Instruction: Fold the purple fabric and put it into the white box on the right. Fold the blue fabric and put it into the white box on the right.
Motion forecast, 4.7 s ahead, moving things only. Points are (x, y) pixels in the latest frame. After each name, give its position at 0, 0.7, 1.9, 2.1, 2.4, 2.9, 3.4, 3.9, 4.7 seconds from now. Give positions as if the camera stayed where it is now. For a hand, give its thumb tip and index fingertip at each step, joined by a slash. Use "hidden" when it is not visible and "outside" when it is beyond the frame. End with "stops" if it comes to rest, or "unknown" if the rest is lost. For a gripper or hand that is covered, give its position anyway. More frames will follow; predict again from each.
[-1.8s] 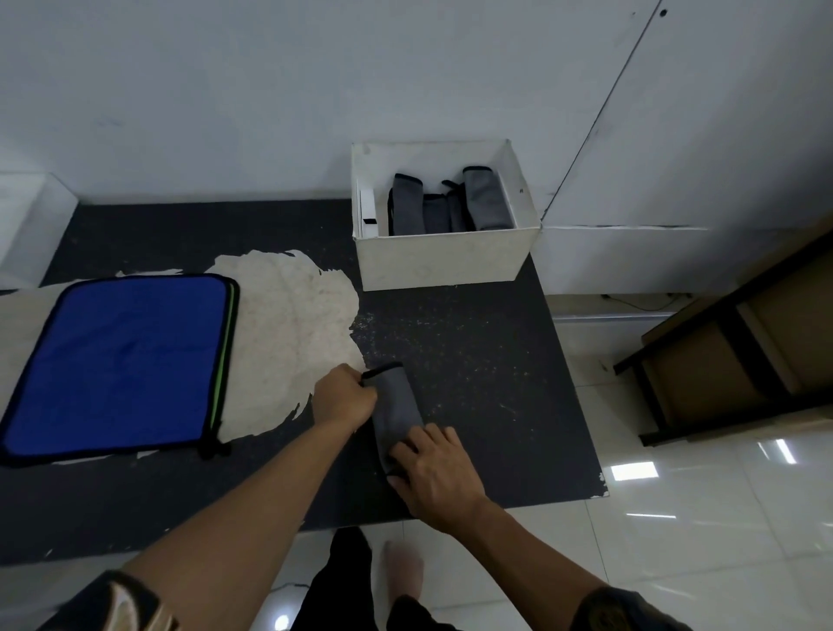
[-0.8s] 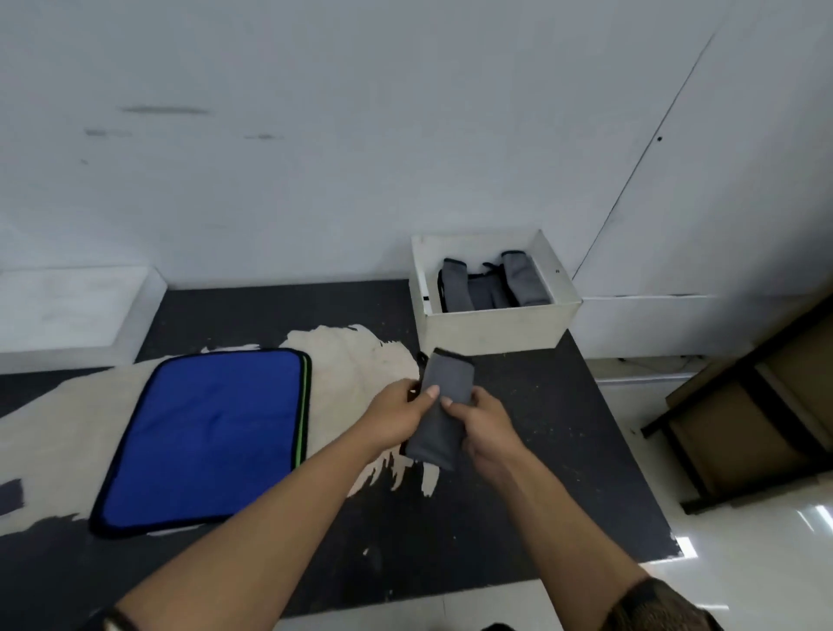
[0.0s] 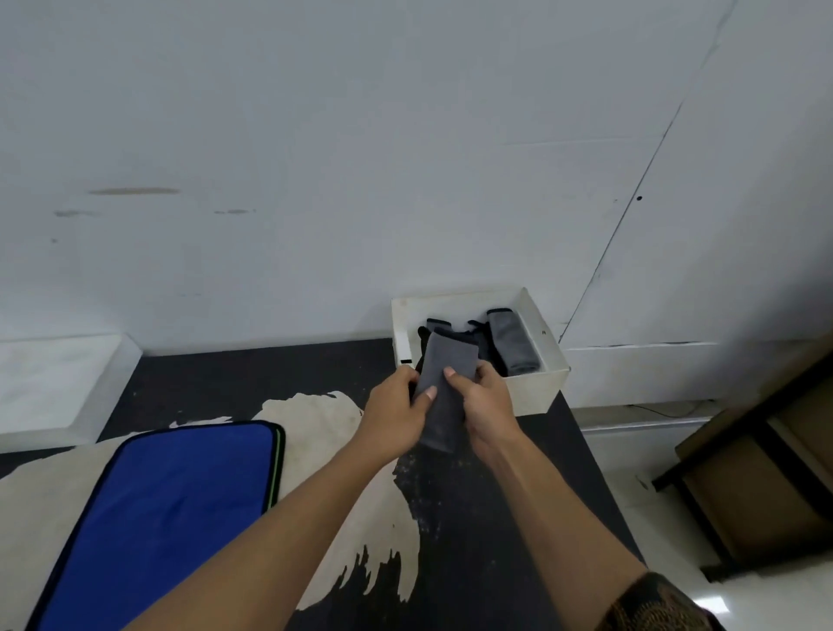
folded gray cloth with black trim: (445, 388) (450, 338) (418, 348) stops
blue cloth with gray back: (163, 514) (163, 514) (163, 514) (163, 514) (163, 514) (163, 514) (181, 519) (182, 516) (180, 501)
left hand: (433, 385)/(424, 390) (403, 343)/(391, 327) (398, 355)/(377, 339) (394, 354)/(370, 341) (345, 392)/(322, 369) (123, 618)/(126, 553) outside/(118, 601) outside/(117, 597) outside/(46, 607)
right hand: (446, 368)/(450, 365) (450, 321)/(453, 312) (416, 356)/(412, 333) (418, 347)/(420, 326) (381, 365)/(396, 335) (192, 577)/(214, 526) (216, 618)/(208, 586) (206, 614)/(203, 589) (246, 567)/(236, 557)

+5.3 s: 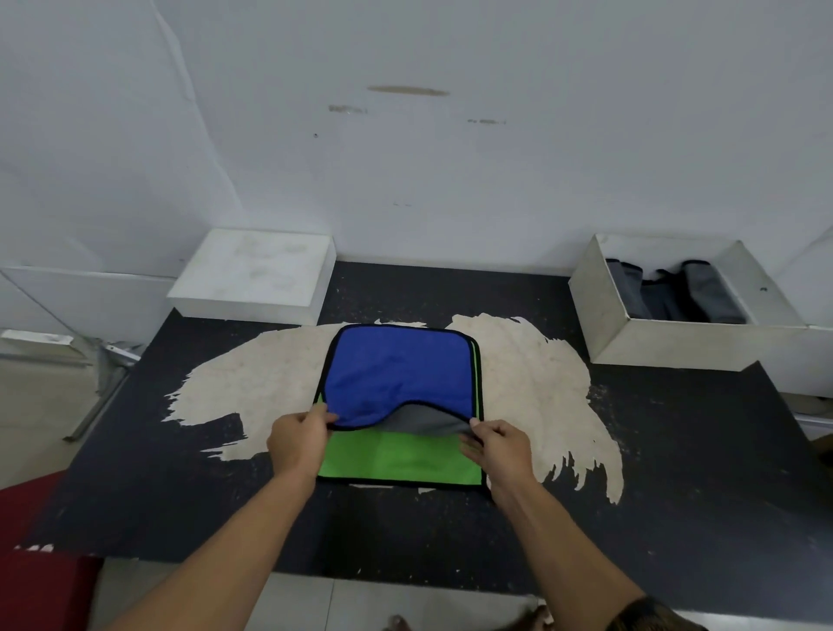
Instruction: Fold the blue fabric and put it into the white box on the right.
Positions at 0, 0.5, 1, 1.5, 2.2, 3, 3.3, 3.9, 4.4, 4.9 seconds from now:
blue cloth with gray back: (400, 377) (406, 392) (401, 410) (400, 401) (418, 364) (595, 375) (572, 453) (598, 476) stops
left hand: (326, 406)/(336, 417) (313, 426)/(321, 413) (332, 419)/(325, 446) (310, 425)/(317, 411) (345, 348)/(364, 324) (515, 353)/(513, 313) (509, 482)/(484, 443) (525, 528)/(536, 509) (537, 537)/(538, 514) (575, 599)/(575, 568)
right hand: (471, 425)/(470, 434) (484, 428)/(500, 431) (459, 433)/(474, 451) (477, 440)/(462, 416) (513, 359)/(499, 334) (712, 397)/(699, 362) (656, 490)/(663, 469) (715, 521)/(711, 501) (708, 549)/(710, 522) (691, 590)/(672, 544)

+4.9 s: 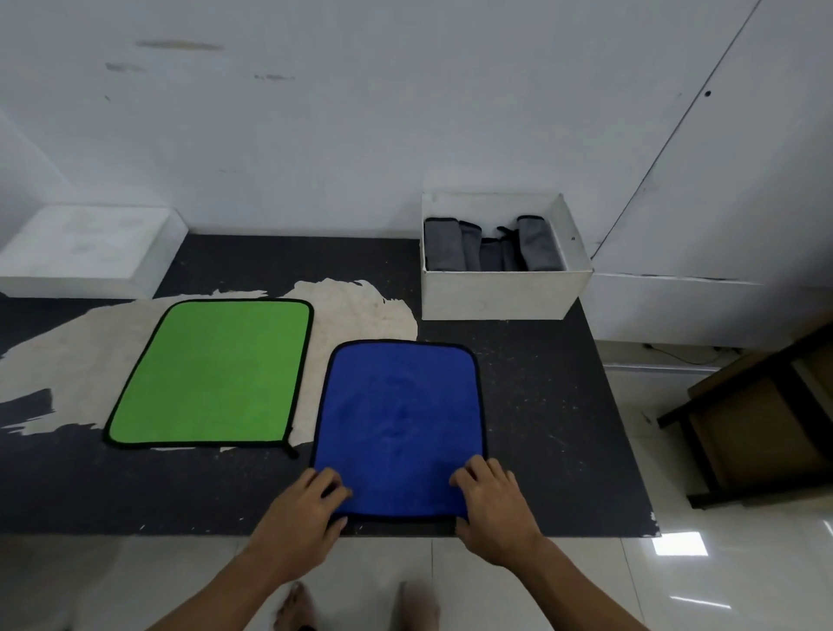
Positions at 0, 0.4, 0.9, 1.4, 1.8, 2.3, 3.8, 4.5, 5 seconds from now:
blue cloth with gray back: (400, 427) (401, 423) (404, 423) (405, 395) (404, 389) (405, 385) (421, 409) stops
left hand: (342, 532)/(348, 506) (293, 543)/(323, 510) (315, 490)/(328, 482) (328, 368)/(331, 370) (328, 366)/(329, 368) (336, 364)/(330, 363) (348, 433)/(331, 420) (439, 446)/(428, 395) (446, 345)/(448, 370)
right hand: (454, 516)/(449, 477) (456, 494)/(454, 470) (477, 478)/(468, 467) (485, 370)/(484, 378) (483, 366)/(483, 364) (480, 362)/(485, 359) (497, 427)/(507, 433) (490, 409)/(498, 418) (458, 391)/(453, 371)

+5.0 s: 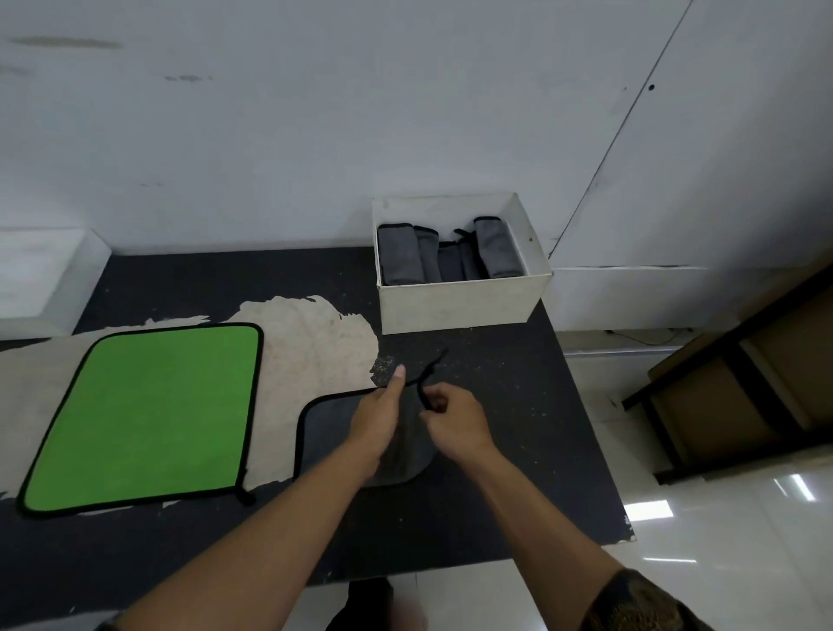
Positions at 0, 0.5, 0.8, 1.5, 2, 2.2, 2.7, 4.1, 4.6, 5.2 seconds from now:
blue cloth with gray back: (391, 440) (363, 431) (350, 438) (342, 441) (337, 442) (337, 441) (336, 436) (375, 441) (405, 446) (403, 459)
left hand: (405, 367)/(411, 391) (354, 410)/(353, 402) (322, 430)/(316, 421) (301, 463)/(292, 413) (292, 465)/(292, 424) (290, 468)/(289, 422) (330, 430)/(324, 387) (352, 445)/(336, 450) (397, 426)/(398, 411) (452, 407)/(405, 405)
right hand: (423, 414)/(416, 392) (385, 467)/(391, 433) (388, 476)/(390, 441) (382, 479)/(371, 448) (378, 479)/(369, 455) (378, 479)/(370, 457) (339, 444)/(345, 410) (405, 438)/(409, 437) (433, 445)/(442, 439) (422, 443)/(421, 421)

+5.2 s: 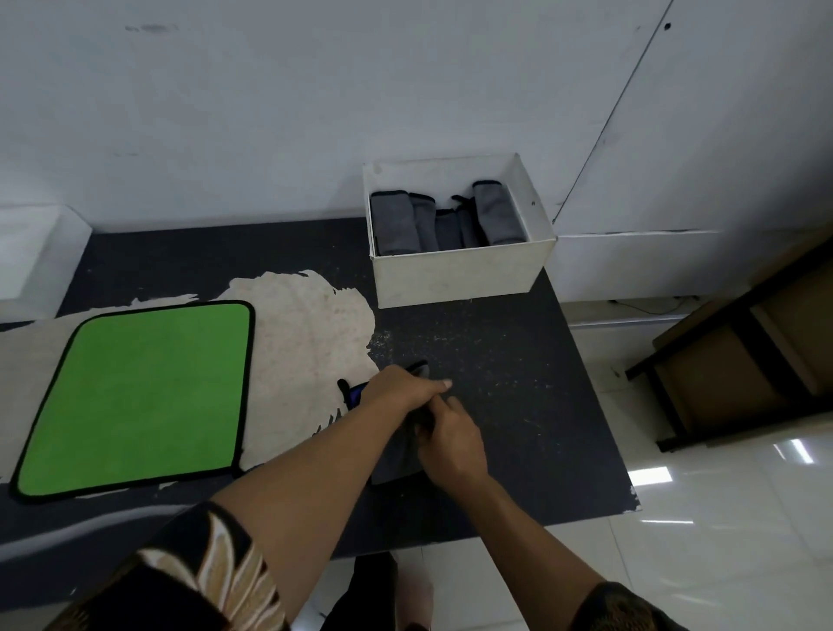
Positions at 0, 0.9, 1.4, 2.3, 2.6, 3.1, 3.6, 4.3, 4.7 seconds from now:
blue cloth with gray back: (404, 436) (383, 424) (379, 424) (379, 427) (374, 428) (340, 416) (271, 375) (382, 301) (456, 196)
left hand: (452, 382)/(404, 381) (356, 396)/(358, 406) (352, 392)/(346, 412) (363, 437)/(361, 397) (346, 431)/(349, 398) (317, 400)/(325, 398) (251, 388)/(256, 360) (364, 280)/(366, 256) (440, 188)/(435, 166)
right hand: (422, 419)/(421, 397) (414, 473)/(405, 452) (389, 486)/(376, 462) (383, 427)/(401, 407) (372, 426)/(387, 419) (332, 413)/(338, 402) (270, 341)/(270, 345) (387, 269)/(395, 259) (461, 167)/(468, 161)

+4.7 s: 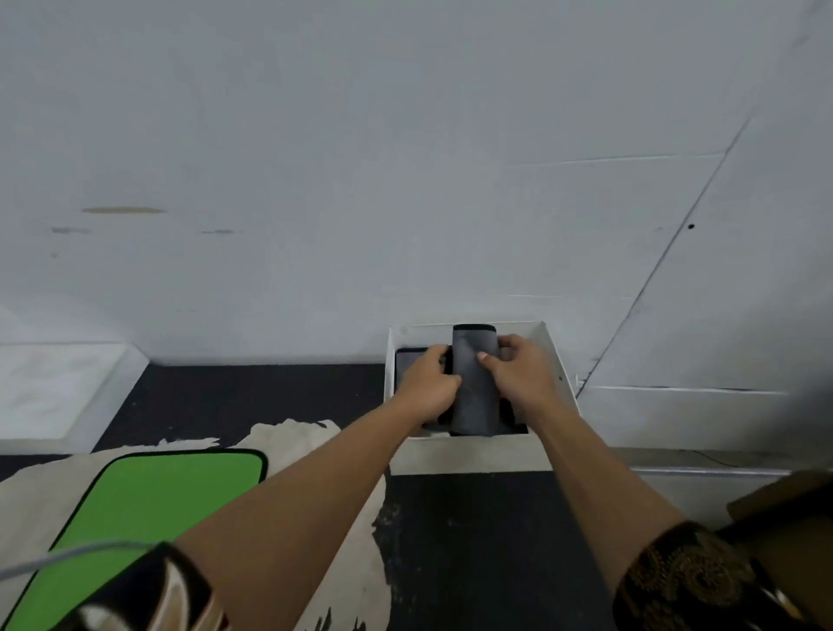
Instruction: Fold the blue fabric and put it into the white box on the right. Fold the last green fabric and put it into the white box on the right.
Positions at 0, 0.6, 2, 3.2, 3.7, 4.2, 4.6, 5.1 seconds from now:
blue cloth with gray back: (475, 379) (478, 389) (458, 393) stops
green cloth with black trim: (143, 510) (143, 510) (143, 510) (188, 550) (196, 564) (206, 534) (220, 532) (219, 563)
left hand: (457, 376)/(455, 348) (472, 391)/(462, 370) (111, 610)/(120, 550) outside/(39, 627) outside/(70, 616) (61, 565)/(76, 550) (42, 604)/(75, 557) outside
right hand: (480, 352)/(489, 343) (497, 374)/(496, 357) (197, 608)/(218, 557) (207, 615)/(212, 622) (246, 628)/(252, 576) (253, 550)/(245, 527) (266, 567)/(269, 532) outside/(256, 604)

